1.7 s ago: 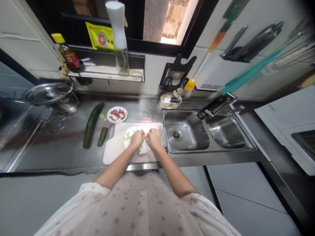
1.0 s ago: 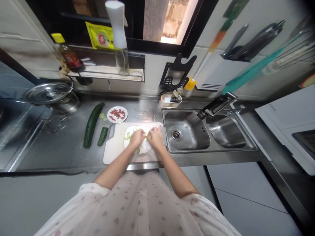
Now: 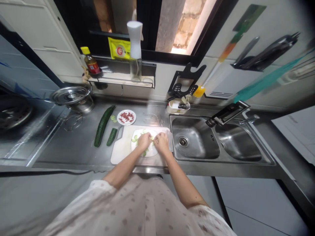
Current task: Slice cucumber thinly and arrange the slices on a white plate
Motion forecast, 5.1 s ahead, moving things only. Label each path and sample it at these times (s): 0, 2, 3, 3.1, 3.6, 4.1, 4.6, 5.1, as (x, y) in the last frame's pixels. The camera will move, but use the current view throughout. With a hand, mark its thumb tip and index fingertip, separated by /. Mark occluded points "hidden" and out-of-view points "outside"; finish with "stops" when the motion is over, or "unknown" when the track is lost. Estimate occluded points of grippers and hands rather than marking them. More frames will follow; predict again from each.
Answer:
left hand: (150, 138)/(151, 137) (135, 119)/(134, 120) (143, 135)/(143, 136) (143, 135)/(143, 136) (139, 146)/(139, 144) (141, 148)/(140, 147) stops

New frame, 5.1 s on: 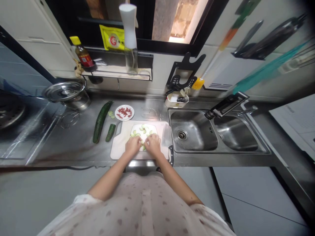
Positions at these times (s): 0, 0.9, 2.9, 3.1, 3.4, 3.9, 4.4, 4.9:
left hand: (141, 143)/(140, 141) (142, 143)/(141, 142) (130, 115)/(130, 115) unknown
right hand: (146, 142)/(146, 142) (145, 143)/(145, 142) (151, 140)/(150, 140) (151, 140)/(150, 140) (151, 139)/(150, 139) (147, 128)/(145, 128) (139, 123)/(138, 124) (139, 127)/(138, 128)

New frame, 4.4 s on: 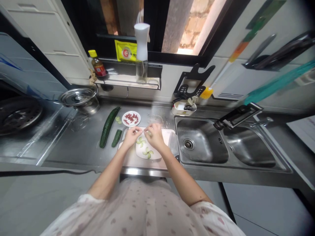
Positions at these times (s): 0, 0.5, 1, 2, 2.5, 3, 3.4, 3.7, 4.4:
left hand: (141, 130)/(141, 131) (139, 132)/(139, 132) (137, 139)/(137, 138) (139, 140)/(139, 139) (139, 140)/(138, 138) (140, 140)/(139, 139) (140, 140)/(139, 139) (138, 139)/(138, 137) (136, 151)/(136, 146)
right hand: (145, 131)/(144, 131) (145, 134)/(144, 135) (143, 139)/(143, 140) (142, 140)/(143, 140) (144, 140)/(144, 139) (143, 140)/(144, 140) (143, 140)/(143, 139) (145, 139)/(145, 138) unknown

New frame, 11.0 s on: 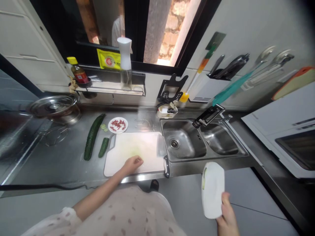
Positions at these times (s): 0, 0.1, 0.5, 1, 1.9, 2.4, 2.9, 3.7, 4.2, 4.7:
white square plate: hidden (203, 179) (185, 167) (167, 145) (150, 130) (144, 124) stops
small bunch of thin cucumber slices: hidden (194, 169) (169, 155) (134, 157) (78, 160) hidden hidden (68, 168) stops
left hand: (143, 161)/(142, 162) (151, 161)/(151, 162) (175, 160)/(169, 142) (124, 158)/(125, 157) (82, 158)/(76, 155) unknown

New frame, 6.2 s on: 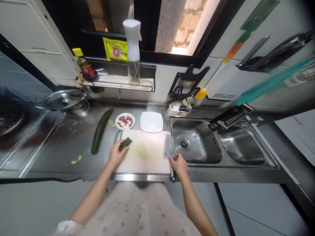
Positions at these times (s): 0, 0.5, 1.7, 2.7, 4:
short cucumber piece: (125, 144) (134, 150) stops
black-handled cleaver: (170, 152) (170, 152) (146, 149) (145, 152) (142, 149)
left hand: (126, 147)/(125, 140) (134, 153)/(136, 146) (138, 150)/(140, 147) stops
right hand: (171, 157)/(174, 157) (170, 156)/(174, 158) (151, 157)/(151, 157) (150, 162)/(149, 160) (149, 158)/(146, 156)

